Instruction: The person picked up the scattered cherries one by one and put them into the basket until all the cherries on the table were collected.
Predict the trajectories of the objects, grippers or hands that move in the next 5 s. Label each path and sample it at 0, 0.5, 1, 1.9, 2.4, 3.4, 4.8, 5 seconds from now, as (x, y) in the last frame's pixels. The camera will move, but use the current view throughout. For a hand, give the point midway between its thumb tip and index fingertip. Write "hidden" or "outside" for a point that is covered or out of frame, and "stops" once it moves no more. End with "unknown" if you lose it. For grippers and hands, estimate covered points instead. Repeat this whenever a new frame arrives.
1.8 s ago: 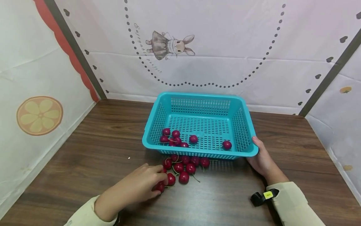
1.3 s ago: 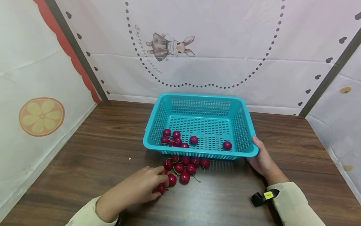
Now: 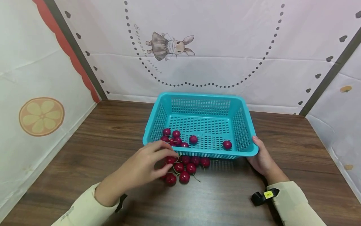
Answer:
red cherry: (170, 161) (166, 129) (167, 125) (170, 134) stops
left hand: (168, 161) (164, 132) (165, 127) (168, 136) (167, 136) (168, 133) (161, 130) (160, 143)

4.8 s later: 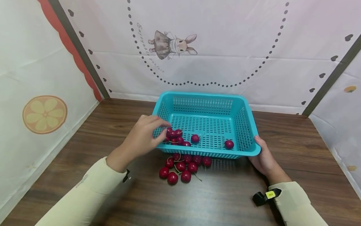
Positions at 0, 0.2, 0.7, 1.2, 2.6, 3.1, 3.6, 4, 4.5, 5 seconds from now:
red cherry: (173, 178) (173, 178) (173, 178) (174, 179) (175, 180) (175, 180) (175, 179) (176, 179) (178, 177) (181, 170)
left hand: (163, 129) (161, 142) (167, 172) (169, 177) (171, 181) (172, 181) (172, 181) (174, 179) (176, 178) (178, 171)

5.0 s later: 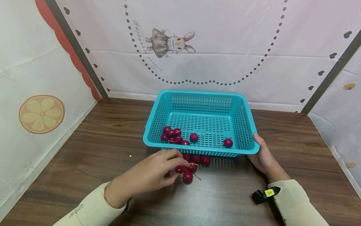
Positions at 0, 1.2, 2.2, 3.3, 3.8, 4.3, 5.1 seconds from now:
red cherry: (180, 169) (168, 125) (169, 132) (170, 135) stops
left hand: (177, 170) (165, 127) (165, 134) (167, 137) (168, 136) (169, 131) (164, 137)

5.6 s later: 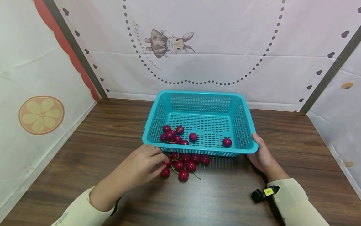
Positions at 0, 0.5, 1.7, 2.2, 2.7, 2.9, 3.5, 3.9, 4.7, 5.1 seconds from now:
red cherry: (165, 173) (165, 172) (165, 174) (164, 175) (164, 175) (164, 175) (164, 176) (166, 168) (163, 130) (166, 128)
left hand: (161, 165) (161, 174) (161, 176) (160, 178) (160, 178) (160, 178) (161, 177) (163, 171) (160, 133) (162, 131)

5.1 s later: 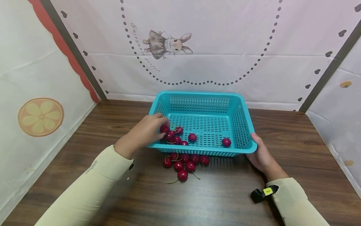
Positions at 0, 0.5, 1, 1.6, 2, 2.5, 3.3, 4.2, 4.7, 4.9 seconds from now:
left hand: (161, 131) (163, 129) (164, 129) (165, 130) (164, 130) (165, 130) (166, 141) (166, 163) stops

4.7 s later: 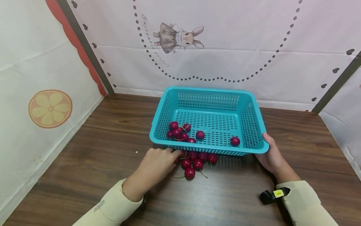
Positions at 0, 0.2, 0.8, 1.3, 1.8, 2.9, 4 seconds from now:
red cherry: (175, 162) (176, 162) (177, 162) (180, 161) (183, 163) (174, 127) (173, 125)
left hand: (173, 158) (173, 158) (174, 159) (178, 159) (179, 162) (170, 129) (168, 128)

